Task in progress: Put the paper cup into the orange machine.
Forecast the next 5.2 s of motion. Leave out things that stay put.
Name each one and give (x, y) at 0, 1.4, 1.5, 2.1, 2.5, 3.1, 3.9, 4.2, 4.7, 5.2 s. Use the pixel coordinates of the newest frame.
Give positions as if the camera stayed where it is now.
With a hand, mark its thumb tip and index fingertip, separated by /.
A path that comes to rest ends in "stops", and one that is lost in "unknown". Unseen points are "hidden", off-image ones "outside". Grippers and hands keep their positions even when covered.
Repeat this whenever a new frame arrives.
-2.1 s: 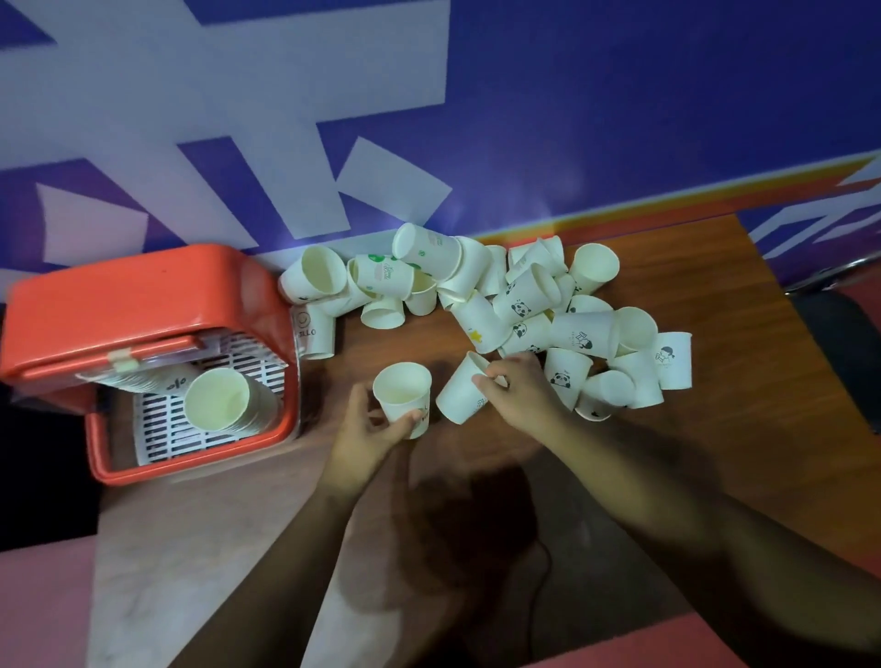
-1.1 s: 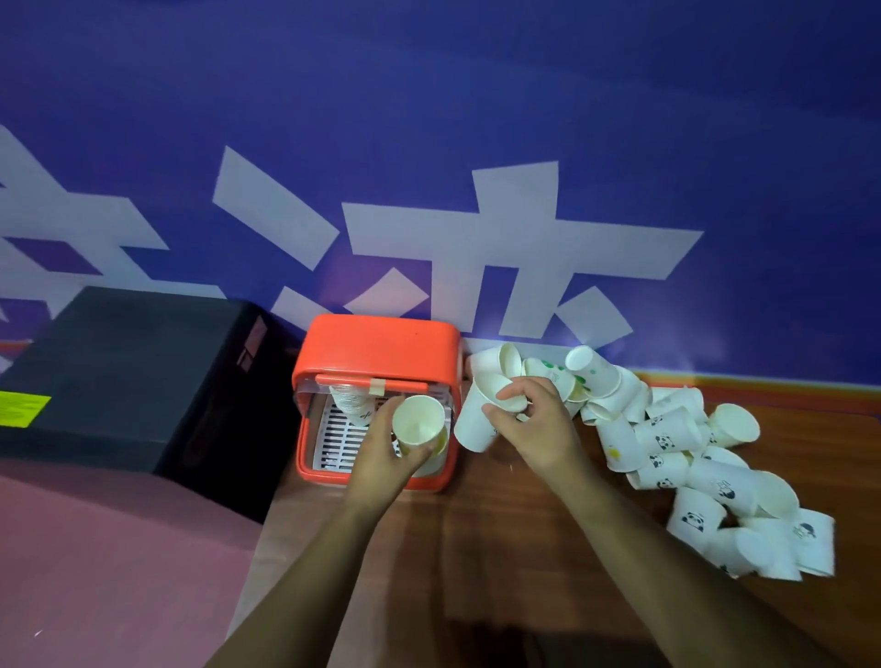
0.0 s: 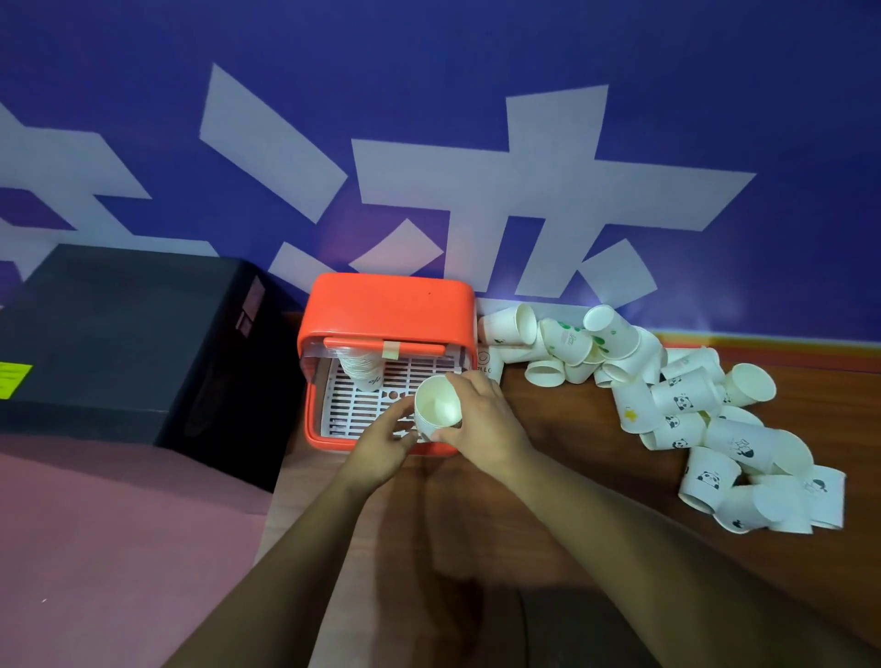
stack of nested paper cups: (429, 424) (429, 367) stops
white paper cup with small print: (509, 325) (509, 325) (509, 325) (509, 325) (520, 323) (535, 339) (313, 416) (339, 400) (360, 405) (364, 407)
paper cup with green tree print: (610, 331) (610, 331) (610, 331) (610, 331) (601, 323) (610, 334) (419, 402) (413, 394) (409, 407) (405, 405)
left hand: (411, 435)/(426, 401) (417, 379)/(413, 366) (417, 391)/(411, 375) (538, 383)/(538, 362) (509, 338)/(506, 298) (545, 365)/(521, 336) (337, 445)/(297, 403) (353, 426)/(333, 385) (359, 426)/(352, 386) (361, 434)/(355, 383)
right hand: (432, 434)/(448, 372) (430, 384)/(442, 360) (436, 397)/(443, 373) (592, 374)/(606, 355) (598, 343)/(614, 310) (602, 335)/(620, 314) (407, 406)/(425, 390) (394, 413)/(428, 389) (401, 406)/(427, 396) (400, 411)/(422, 371)

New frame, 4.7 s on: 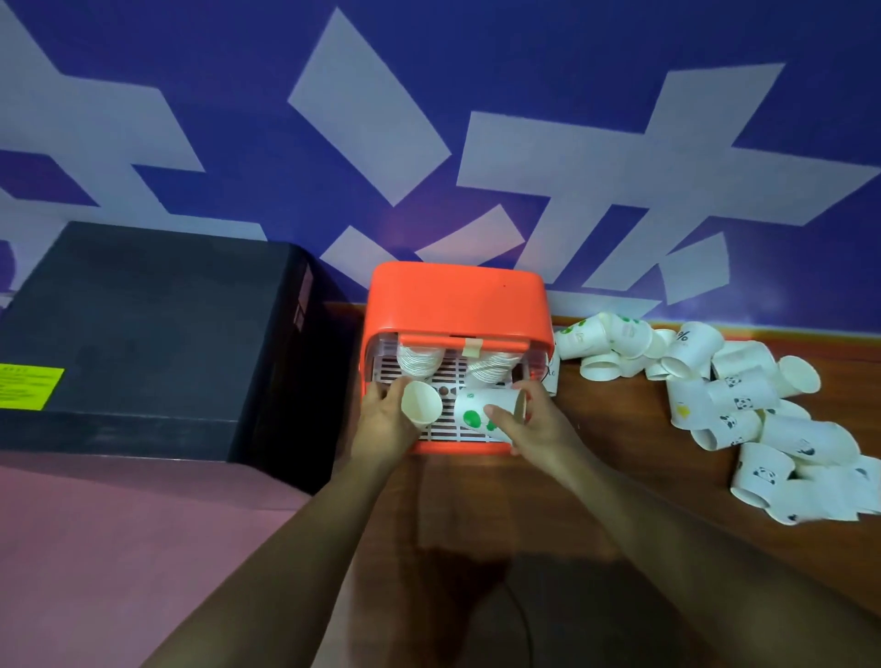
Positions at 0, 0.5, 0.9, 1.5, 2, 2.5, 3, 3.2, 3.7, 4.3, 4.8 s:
paper cup with green tree print: (489, 408) (483, 405) (446, 399) (419, 413) (420, 415) (420, 415) (420, 415) (420, 415) (420, 415) (420, 415) hidden
paper cup with yellow star: (688, 402) (688, 402) (688, 402) (688, 402) (688, 402) (690, 404) (686, 426) (654, 412) (546, 405) (481, 449) (429, 400)
paper cup with panda print: (742, 393) (742, 393) (742, 393) (742, 393) (742, 393) (729, 387) (730, 392) (734, 391) (636, 400) (525, 406) (493, 413)
left hand: (424, 427)/(413, 384) (428, 435)/(414, 380) (409, 433)/(396, 381) (398, 419)/(398, 395) (575, 441)/(588, 432) (722, 393)/(692, 378) (699, 408)/(687, 415) (665, 399)/(654, 410) (546, 413)/(548, 410) (490, 460)/(487, 442) (443, 425)/(418, 357)
right hand: (486, 409)/(506, 396) (484, 413)/(499, 369) (438, 423)/(454, 366) (417, 438)/(431, 382) (639, 420)/(638, 407) (752, 397)/(769, 374) (767, 399)/(768, 399) (779, 396)/(778, 394) (659, 392)/(667, 391) (519, 387)/(536, 385) (491, 398)/(501, 383)

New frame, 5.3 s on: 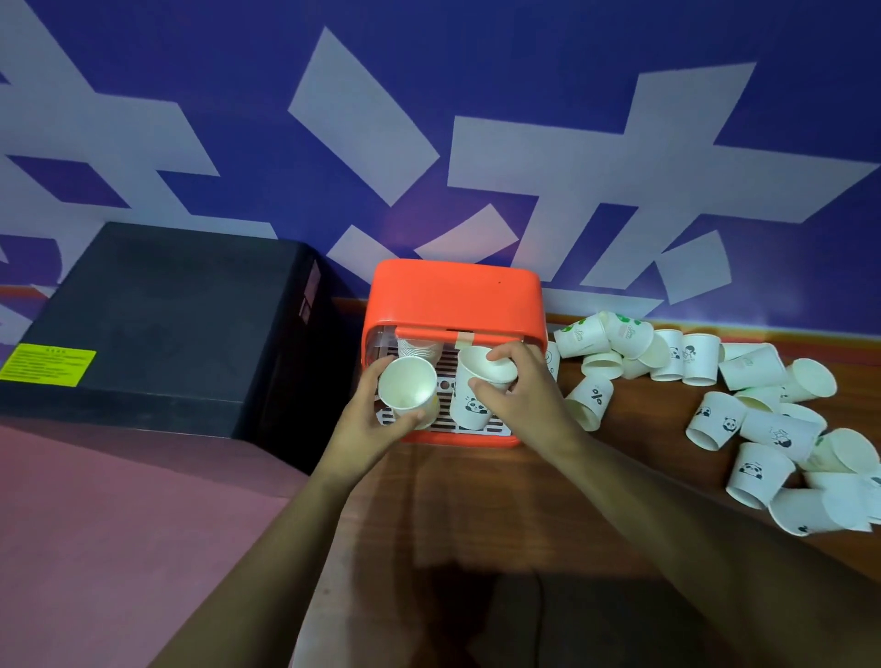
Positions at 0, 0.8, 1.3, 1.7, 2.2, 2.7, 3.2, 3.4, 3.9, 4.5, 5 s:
paper cup with yellow star: (409, 388) (421, 403) hidden hidden hidden hidden hidden hidden hidden hidden hidden
paper cup with panda print: (480, 386) (456, 375) (428, 383) (423, 390) stops
paper cup with percent sign: (589, 402) (589, 402) (589, 402) (589, 402) (589, 402) (589, 402) (587, 389) (603, 411) (606, 447) (606, 457) (567, 418)
paper cup with green leaves and lettering: (628, 335) (628, 335) (628, 335) (628, 335) (628, 335) (628, 335) (628, 335) (628, 335) (629, 334) (637, 331) (647, 374)
left hand: (424, 415)/(401, 361) (425, 429)/(420, 370) (414, 414)/(412, 368) (395, 395)/(410, 379) (400, 403)/(406, 386) (539, 437)/(545, 436) (600, 402)/(572, 386) (631, 435)/(602, 393) (579, 410)/(584, 399) (606, 489)/(611, 430) (582, 441)/(551, 395)
right hand: (471, 381)/(485, 358) (441, 402)/(463, 351) (420, 410)/(436, 355) (419, 419)/(431, 362) (417, 422)/(436, 372) (608, 410)/(611, 408) (610, 384)/(596, 385) (639, 381)/(607, 396) (654, 344)/(650, 357) (660, 325)/(653, 329) (668, 366)/(673, 378)

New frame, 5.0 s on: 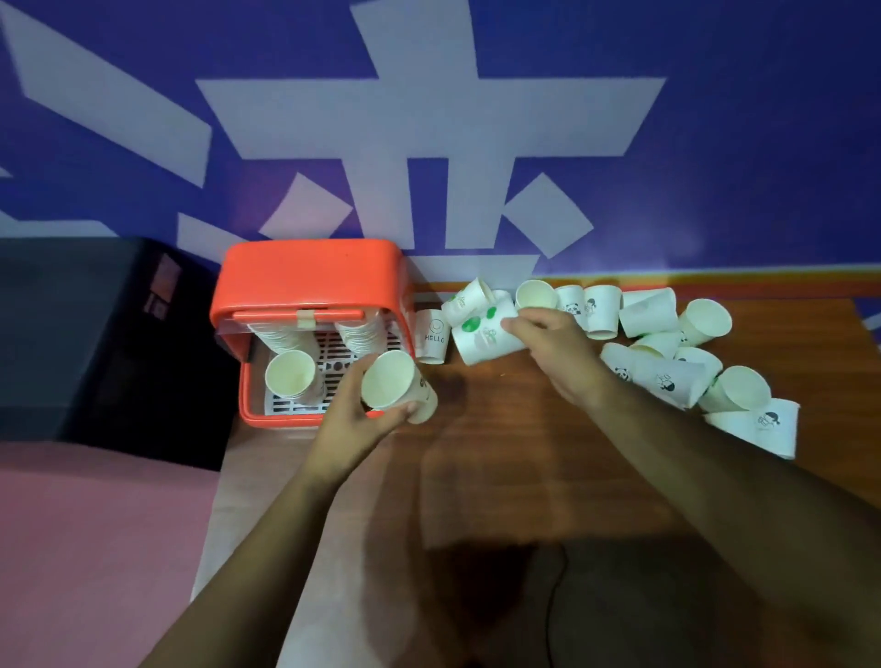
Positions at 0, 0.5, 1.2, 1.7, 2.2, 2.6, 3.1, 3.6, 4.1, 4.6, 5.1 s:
paper cup with percent sign: (399, 386) (242, 370) (271, 385) hidden hidden hidden hidden hidden hidden hidden hidden
paper cup with green leaves and lettering: (489, 333) (353, 365) (280, 354) (280, 374) (288, 377) (288, 377) (288, 377) (288, 377) (288, 377) hidden hidden
paper cup with two pandas: (619, 364) (619, 364) (619, 364) (619, 364) (619, 364) (619, 364) (618, 375) (596, 368) (473, 355) (269, 365) (294, 368)
paper cup with cartoon figure: (669, 380) (669, 380) (669, 380) (669, 380) (669, 380) (669, 380) (662, 377) (674, 373) (537, 356) (340, 359) (325, 346)
left hand: (415, 407)/(392, 364) (268, 386)/(228, 352) (247, 380)/(246, 354) (265, 382)/(271, 362) (252, 388)/(256, 382) (442, 398)/(441, 397) (637, 385)/(630, 343) (625, 372)/(599, 343) (504, 381)/(472, 318) (282, 396)/(234, 344) (292, 390)/(273, 343)
right hand: (502, 322)/(502, 334) (344, 379)/(370, 339) (267, 379)/(298, 327) (268, 400)/(290, 348) (306, 389)/(325, 360) (544, 371)/(563, 354) (686, 369)/(711, 367) (700, 359)/(701, 345) (552, 362)/(551, 355) (328, 378)/(341, 333) (308, 364)/(324, 320)

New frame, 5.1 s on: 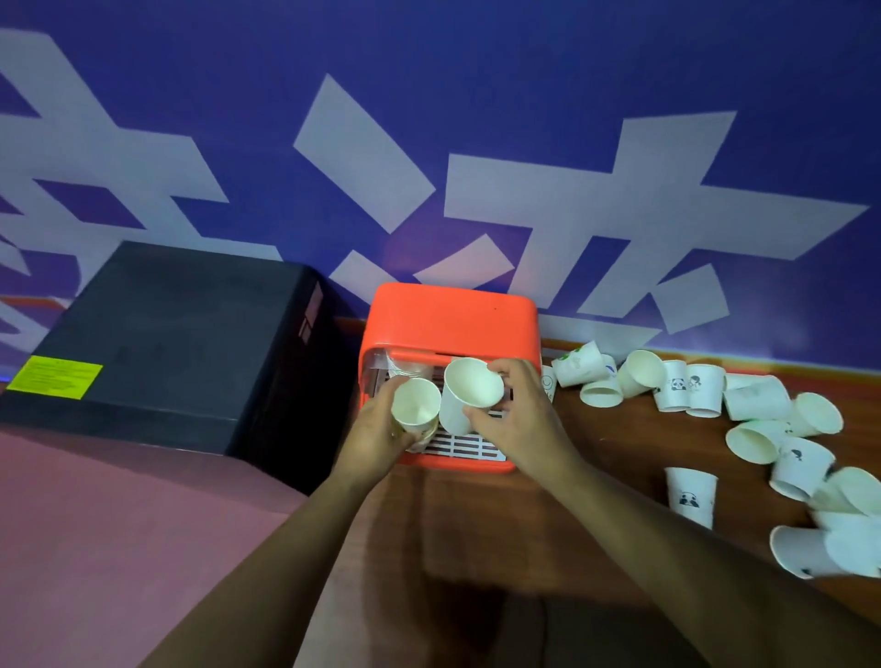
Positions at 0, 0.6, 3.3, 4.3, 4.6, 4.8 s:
paper cup with two pandas: (416, 406) (405, 424) hidden hidden hidden hidden
paper cup with cartoon figure: (469, 394) (413, 397) hidden (519, 450) hidden hidden
paper cup with panda print: (691, 496) (691, 496) (695, 514) (629, 413) (500, 406) (420, 411)
white paper cup with dark print: (815, 552) (815, 552) (815, 553) (667, 431) (568, 434) (508, 422)
left hand: (430, 433)/(415, 383) (414, 443)/(404, 391) (710, 524)/(676, 493) (657, 429)/(640, 385) (523, 427)/(502, 377) (443, 430)/(405, 366)
right hand: (467, 414)/(487, 373) (425, 430)/(435, 407) (840, 531)/(858, 538) (692, 453)/(680, 384) (564, 418)/(567, 393) (503, 429)/(512, 388)

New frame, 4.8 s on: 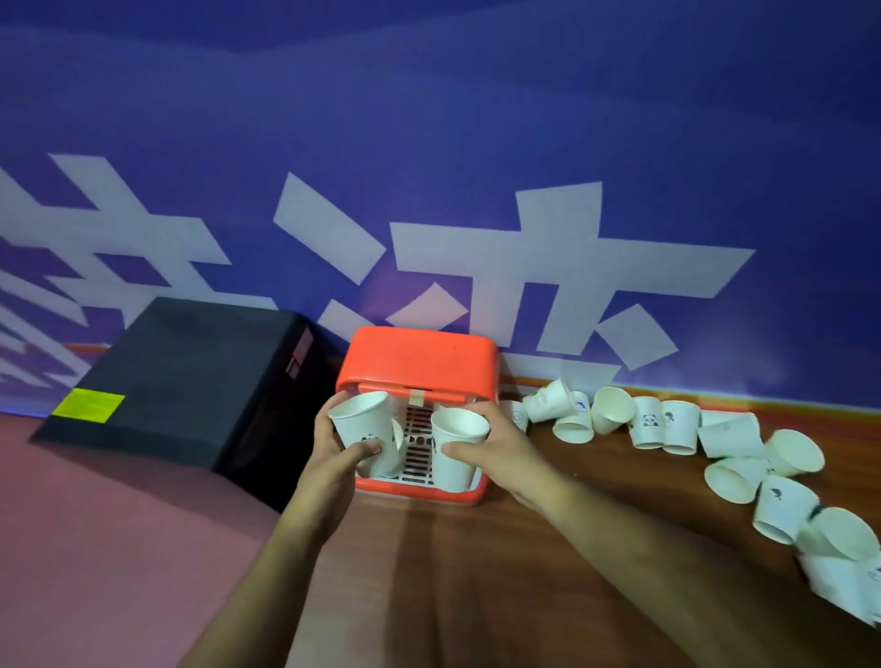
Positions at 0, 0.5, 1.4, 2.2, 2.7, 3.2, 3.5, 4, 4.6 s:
paper cup with panda print: (368, 432) (306, 426) (365, 409) (373, 429) (381, 437) stops
white paper cup with dark print: (457, 448) (379, 432) hidden hidden hidden hidden hidden hidden hidden
paper cup with small green leaf: (548, 401) (548, 401) (548, 401) (548, 401) (548, 401) (548, 401) (548, 401) (565, 401) (536, 428)
left hand: (382, 448)/(359, 394) (320, 440)/(296, 401) (364, 436)/(362, 394) (369, 451)/(363, 410) (372, 457)/(367, 418) (433, 465)/(434, 459) (546, 438)/(543, 426) (568, 424)/(555, 388) (551, 458)/(535, 408)
right hand: (442, 451)/(456, 415) (361, 456)/(386, 407) (373, 424)/(374, 393) (383, 449)/(394, 408) (391, 452)/(402, 415) (525, 459)/(533, 444) (591, 439)/(605, 425) (576, 432)/(581, 424) (566, 442)/(582, 424)

